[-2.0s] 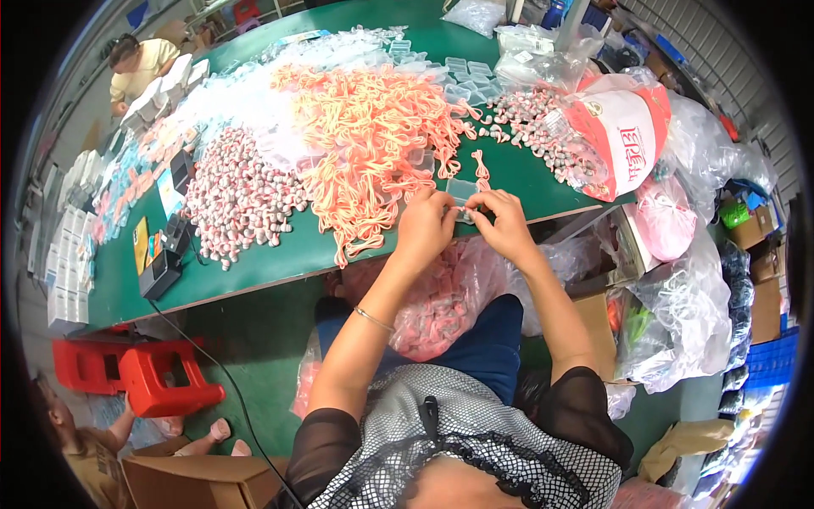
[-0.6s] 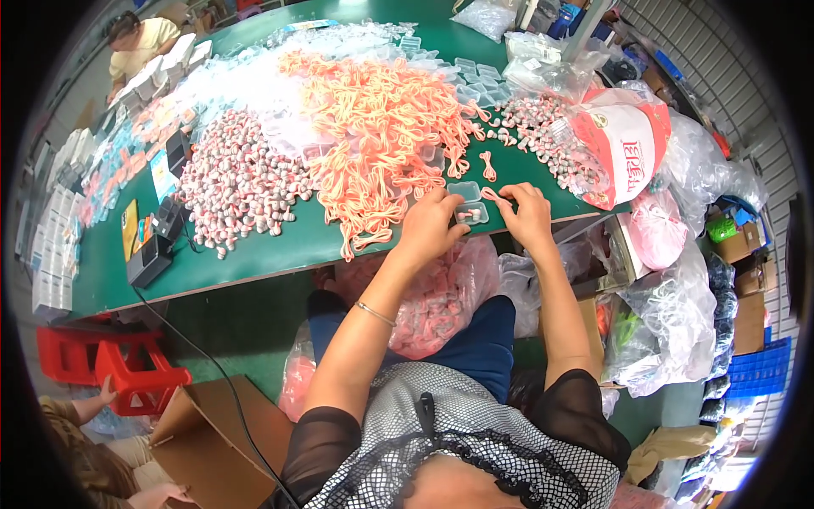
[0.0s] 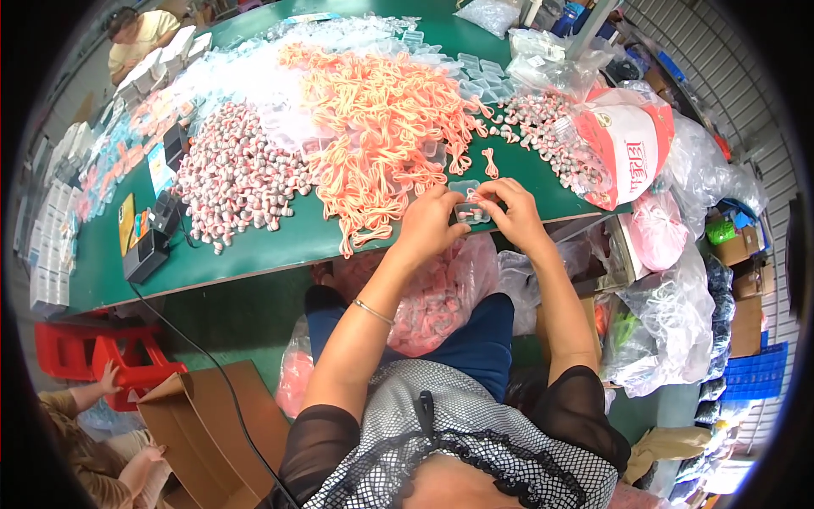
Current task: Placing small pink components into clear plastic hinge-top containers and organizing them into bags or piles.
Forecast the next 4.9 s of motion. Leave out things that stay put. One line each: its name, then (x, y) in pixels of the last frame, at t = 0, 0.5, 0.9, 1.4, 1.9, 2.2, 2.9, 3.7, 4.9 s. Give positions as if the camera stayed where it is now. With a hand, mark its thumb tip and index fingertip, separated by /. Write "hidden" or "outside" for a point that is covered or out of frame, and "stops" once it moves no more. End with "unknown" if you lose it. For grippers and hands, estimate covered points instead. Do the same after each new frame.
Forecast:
clear plastic hinged case: (468, 202) (470, 203) (470, 202) (469, 202) (472, 210) (471, 210) (469, 213) (475, 233) hidden
clear plastic hinged case: (434, 151) (434, 151) (434, 151) (434, 151) (434, 151) (434, 151) (434, 151) (434, 151) (465, 142)
left hand: (465, 230)/(460, 201) (465, 230)/(458, 201) (466, 230)/(463, 202) (465, 229)/(462, 203) (466, 228)/(455, 191) (464, 227)/(453, 203) (462, 238)/(455, 211) (468, 242)/(464, 227) (459, 282)/(460, 267)
right hand: (480, 203)/(482, 195) (487, 210)/(484, 200) (486, 214)/(481, 205) (484, 189)/(480, 174) (488, 205)/(491, 199) (486, 215)/(489, 207) (481, 225)/(483, 215) (478, 240)/(480, 223) (490, 140)/(488, 137)

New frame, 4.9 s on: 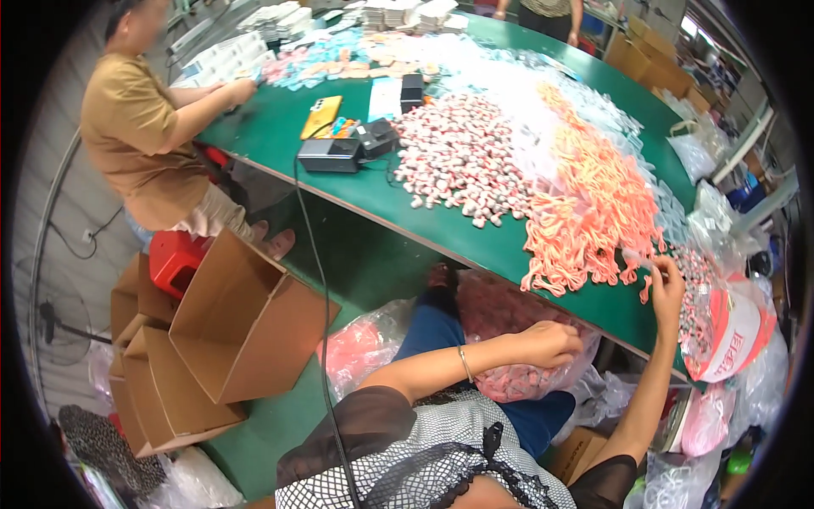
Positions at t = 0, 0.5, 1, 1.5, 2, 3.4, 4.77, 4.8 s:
clear plastic hinged case: (637, 258) (633, 308) (621, 311) (611, 310) stops
bundled orange cord: (645, 289) (645, 289) (645, 289) (645, 289) (645, 289) (645, 289) (608, 311) (608, 311)
pink and gray earplugs: hidden hidden hidden (459, 201) (553, 276) (602, 317) stops
left hand: (568, 362)/(576, 351) (475, 219)/(473, 205) (459, 204)/(461, 194) (459, 204)/(464, 191) (556, 276)/(563, 265) (596, 321)/(600, 308) (592, 326)/(603, 299) (591, 325)/(602, 300)
right hand: (653, 268)/(653, 264) (639, 328)/(643, 323) (621, 330)/(627, 322) (598, 329)/(607, 328) (606, 330)/(611, 324) (607, 324)/(613, 318) (616, 318)/(618, 311) (617, 318)/(619, 311)

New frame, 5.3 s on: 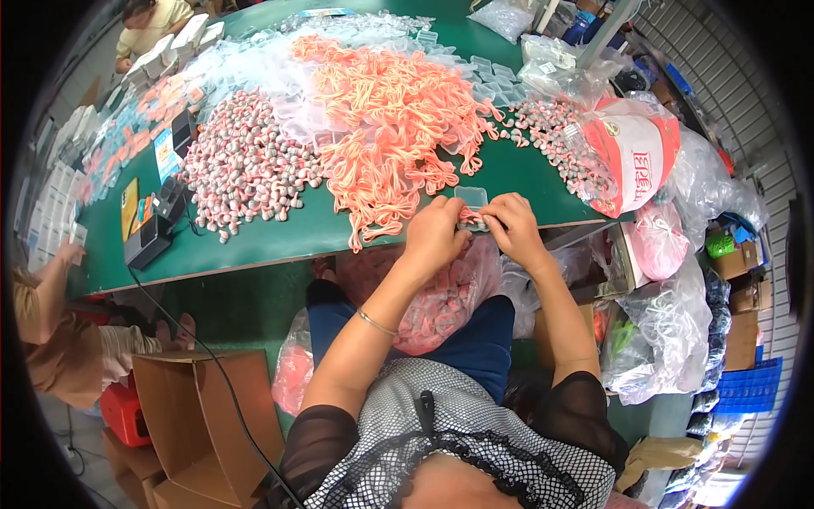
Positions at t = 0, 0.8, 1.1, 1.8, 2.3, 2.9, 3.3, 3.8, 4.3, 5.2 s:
clear plastic hinged case: (472, 209) (472, 209) (474, 212) (470, 215) (468, 213) (469, 218) (475, 229) (467, 250) hidden hidden
clear plastic hinged case: hidden hidden hidden hidden hidden hidden hidden hidden (474, 144) (480, 202)
left hand: (467, 235)/(461, 209) (467, 235)/(460, 206) (467, 234)/(458, 193) (462, 216)/(454, 217) (461, 217)/(454, 219) (456, 248)/(452, 219) (463, 235)/(466, 216) (459, 261)/(454, 248) (446, 304)/(443, 297) (301, 201)/(294, 189)
right hand: (487, 218)/(486, 213) (482, 200)/(486, 188) (487, 202)/(491, 194) (482, 224)/(486, 216) (482, 225)/(485, 218) (478, 232)/(482, 221) (479, 237)/(479, 219) (472, 212)/(467, 200) (488, 160)/(489, 154) (493, 202)/(491, 196)

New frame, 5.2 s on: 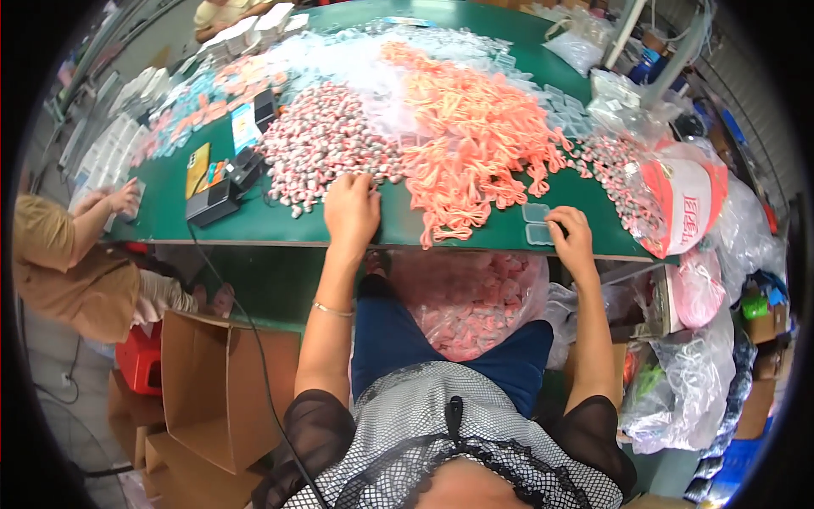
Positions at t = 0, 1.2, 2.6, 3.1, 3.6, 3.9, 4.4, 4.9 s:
bundled orange cord: hidden (534, 183) (534, 183) (533, 182) (541, 215) (528, 230) stops
left hand: (374, 194)/(369, 181) (378, 181)/(374, 178) (531, 234)/(530, 230) (527, 247)/(526, 221) stops
right hand: (551, 224)/(550, 219) (573, 167)/(574, 162) (541, 236)/(545, 234) (542, 185)/(539, 176) (549, 221)/(548, 215) (539, 233)/(537, 225) (549, 238)/(543, 226) (551, 214)/(547, 197)

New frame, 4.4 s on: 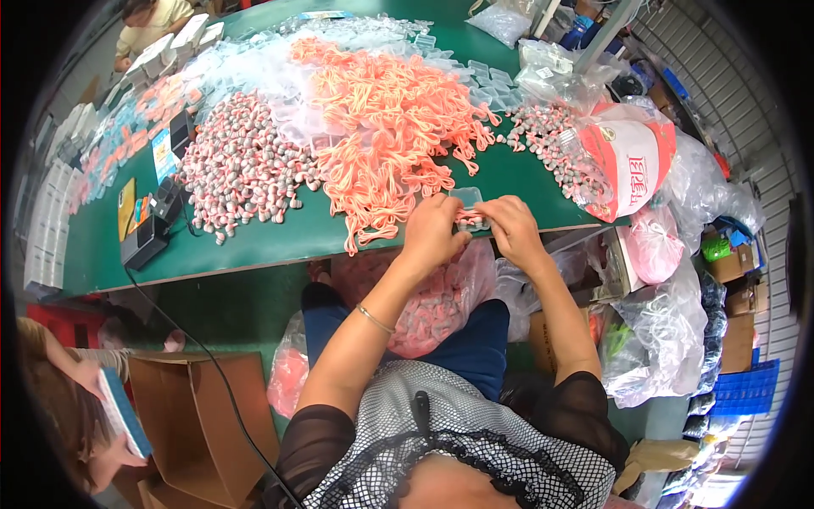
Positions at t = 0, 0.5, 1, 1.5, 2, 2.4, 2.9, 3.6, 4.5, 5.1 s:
clear plastic hinged case: (469, 209) (468, 208) (471, 217) (469, 216) (469, 218) (469, 220) (471, 231) (446, 293) hidden hidden
left hand: (465, 235)/(458, 209) (463, 235)/(455, 208) (464, 235)/(454, 195) (457, 221)/(451, 218) (457, 226)/(453, 222) (452, 253)/(456, 237) (459, 238)/(460, 223) (440, 301)/(433, 294) (416, 319)/(419, 314) (419, 330)/(421, 324)
right hand: (487, 221)/(480, 210) (487, 195)/(480, 178) (480, 222)/(484, 214) (479, 225)/(485, 218) (478, 228)/(484, 220) (476, 233)/(482, 223) (471, 240)/(477, 227) (417, 196)/(414, 187) (472, 208)/(474, 201) (492, 240)/(490, 224)

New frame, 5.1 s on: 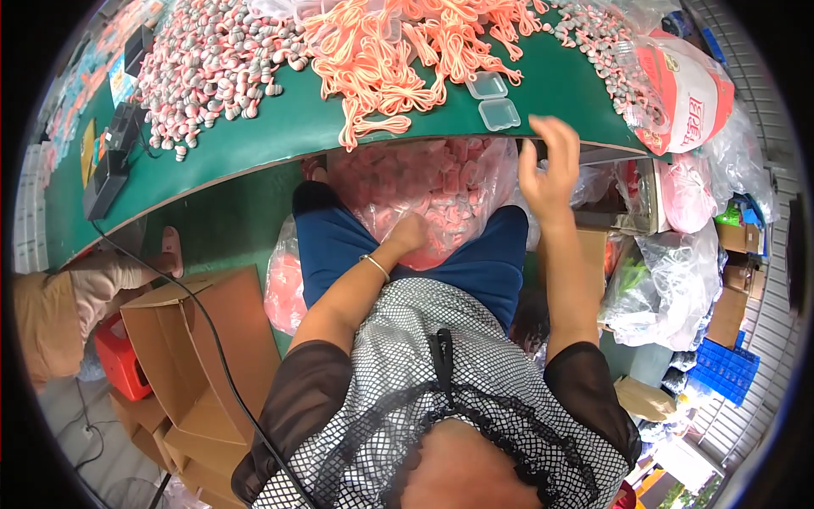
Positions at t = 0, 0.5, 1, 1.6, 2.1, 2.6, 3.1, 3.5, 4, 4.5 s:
clear plastic hinged case: hidden hidden (452, 200) (563, 124) (549, 107) (544, 108) (542, 108) (541, 107) (538, 107) (548, 125)
left hand: (423, 234)/(425, 227) (424, 233)/(425, 237) (444, 214)/(442, 186) (542, 144)/(550, 105) (533, 117)/(530, 103) (529, 116)/(524, 98) (527, 107)/(524, 103) (529, 106)/(519, 101) (516, 104)/(510, 101) (529, 120)/(538, 108)
right hand: (529, 142)/(531, 122) (447, 237)/(449, 231) (467, 194)/(465, 183) (577, 113)/(576, 99) (561, 100)/(560, 87) (563, 120)/(561, 98) (559, 124)/(560, 102) (558, 123)/(560, 102) (551, 129)/(554, 107) (544, 140)/(554, 117)

